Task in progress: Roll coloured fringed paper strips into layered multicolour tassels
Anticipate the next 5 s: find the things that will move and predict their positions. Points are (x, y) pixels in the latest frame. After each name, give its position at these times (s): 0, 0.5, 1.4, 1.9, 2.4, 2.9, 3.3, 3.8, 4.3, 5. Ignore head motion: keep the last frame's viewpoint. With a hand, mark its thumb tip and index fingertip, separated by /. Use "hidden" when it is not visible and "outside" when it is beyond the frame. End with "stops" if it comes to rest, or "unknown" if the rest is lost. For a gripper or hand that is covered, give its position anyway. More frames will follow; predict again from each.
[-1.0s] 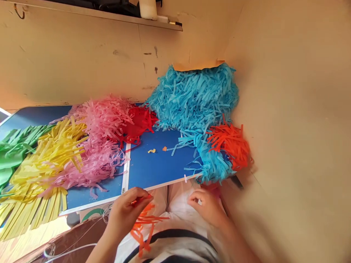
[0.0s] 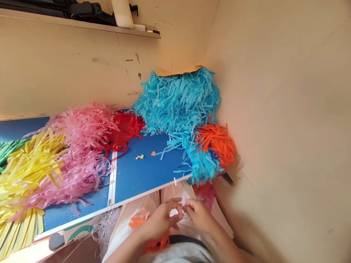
orange fringed paper tassel: (154, 237) (151, 231) (157, 230) (160, 230) (143, 215) (150, 212) (151, 211) (161, 224) (151, 225) (151, 225)
thin white ribbon: (183, 205) (202, 199) (164, 212) (183, 202) (214, 223) (176, 216) (177, 217) hidden hidden hidden
light blue fringed paper strip: (199, 159) (199, 159) (199, 159) (199, 159) (199, 159) (196, 158) (196, 154) (205, 120) (141, 156) (70, 177)
left hand: (185, 216)/(184, 219) (167, 205)/(164, 213) (162, 206)/(161, 207) (160, 213)/(161, 212) (165, 222)/(170, 222) (161, 223)/(167, 220) (162, 221)/(166, 221) (159, 206)/(164, 209) (134, 154)/(135, 150) (43, 180)/(48, 184)
right hand: (183, 205)/(185, 212) (242, 194)/(238, 195) (162, 211)/(169, 220) unknown

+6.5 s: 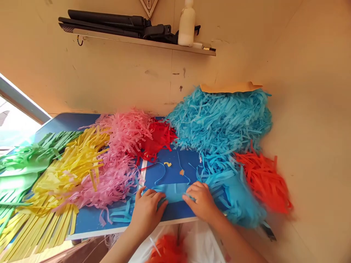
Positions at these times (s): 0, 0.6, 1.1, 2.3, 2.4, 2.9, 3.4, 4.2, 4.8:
light blue fringed paper strip: (173, 192) (177, 192) (177, 191) (177, 187) (178, 188) (176, 188) (179, 188) (177, 189) (176, 190)
left hand: (165, 198)/(166, 199) (167, 188)/(162, 194) (167, 187)/(164, 187) (166, 193)/(167, 195) (166, 194)/(167, 196) (162, 189)/(168, 188) (170, 195)/(171, 197) (160, 197)/(165, 195) (161, 197)/(162, 198)
right hand: (184, 195)/(186, 201) (187, 190)/(190, 195) (187, 188)/(189, 190) (190, 191)/(188, 191) (191, 191)/(188, 191) (193, 189)/(186, 191) (193, 190)/(186, 191) (194, 192)/(189, 192) (194, 192)/(189, 192)

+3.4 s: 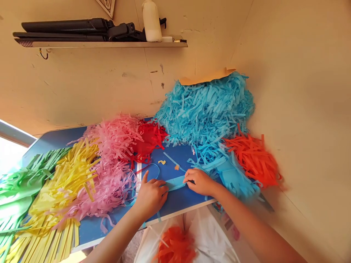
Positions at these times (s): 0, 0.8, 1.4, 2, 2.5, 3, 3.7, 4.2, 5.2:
left hand: (167, 191)/(168, 193) (158, 195)/(162, 193) (158, 195)/(160, 196) (156, 195)/(157, 197) (172, 191)/(177, 191) (169, 191)/(170, 194) (168, 197)/(171, 201) (167, 189)/(164, 197) (170, 193)/(171, 190)
right hand: (189, 182)/(183, 185) (190, 184)/(185, 185) (190, 184)/(186, 185) (190, 184)/(185, 185) (190, 185)/(185, 186) (191, 184)/(187, 185) (184, 194)/(183, 195) (184, 182)/(186, 185) (181, 184)/(183, 187)

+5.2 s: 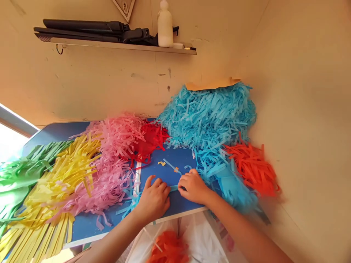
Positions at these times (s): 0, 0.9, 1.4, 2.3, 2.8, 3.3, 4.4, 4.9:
light blue fringed paper strip: (174, 188) (174, 189) (174, 189) (174, 188) (174, 188) (174, 189) outside (156, 249)
left hand: (168, 195)/(169, 191) (163, 190)/(162, 193) (163, 188)/(166, 189) (166, 188)/(167, 192) (162, 188)/(160, 191) (170, 191)/(172, 192) (164, 241)/(168, 244) (152, 232)/(155, 229)
right hand: (180, 186)/(181, 190) (186, 186)/(188, 188) (186, 184)/(187, 186) (180, 186)/(181, 189) (185, 183)/(187, 185) (179, 186)/(181, 189) (170, 241)/(176, 249) (158, 207)/(159, 208)

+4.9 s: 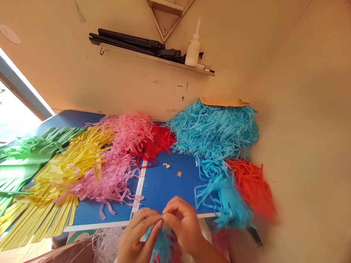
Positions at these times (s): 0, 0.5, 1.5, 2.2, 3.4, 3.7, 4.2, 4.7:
light blue fringed paper strip: (162, 240) (152, 240) (184, 242) (179, 251) (165, 246) (147, 231) (171, 244) (171, 229)
left hand: (160, 223)/(162, 221) (154, 215)/(155, 222) (184, 237)/(185, 243) (194, 258)/(192, 250) (178, 234)/(181, 236) (170, 238)/(173, 239) (177, 242)/(179, 235) (180, 243)/(185, 248)
right hand: (167, 201)/(166, 203) (186, 154)/(185, 156) (188, 239)/(189, 230) (189, 252)/(191, 253) (196, 236)/(193, 236) (190, 234)/(186, 234) (185, 243)/(181, 246) (188, 245)/(185, 249)

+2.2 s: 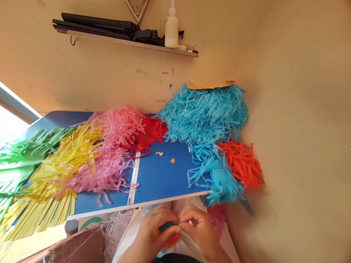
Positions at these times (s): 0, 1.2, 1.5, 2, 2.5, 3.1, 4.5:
light blue fringed paper strip: (169, 225) (158, 222) (145, 214) (165, 220) (164, 208) (162, 216) (175, 238)
left hand: (182, 229)/(180, 223) (169, 212)/(172, 214) (165, 217)/(169, 218) (168, 219)/(171, 213) (170, 219)/(175, 222) (171, 224)/(170, 229) (175, 216)/(176, 219)
right hand: (178, 225)/(180, 226) (187, 212)/(184, 213) (183, 212)/(180, 212) (177, 219)/(173, 222) (179, 220)/(176, 223) (185, 222)/(182, 223) unknown

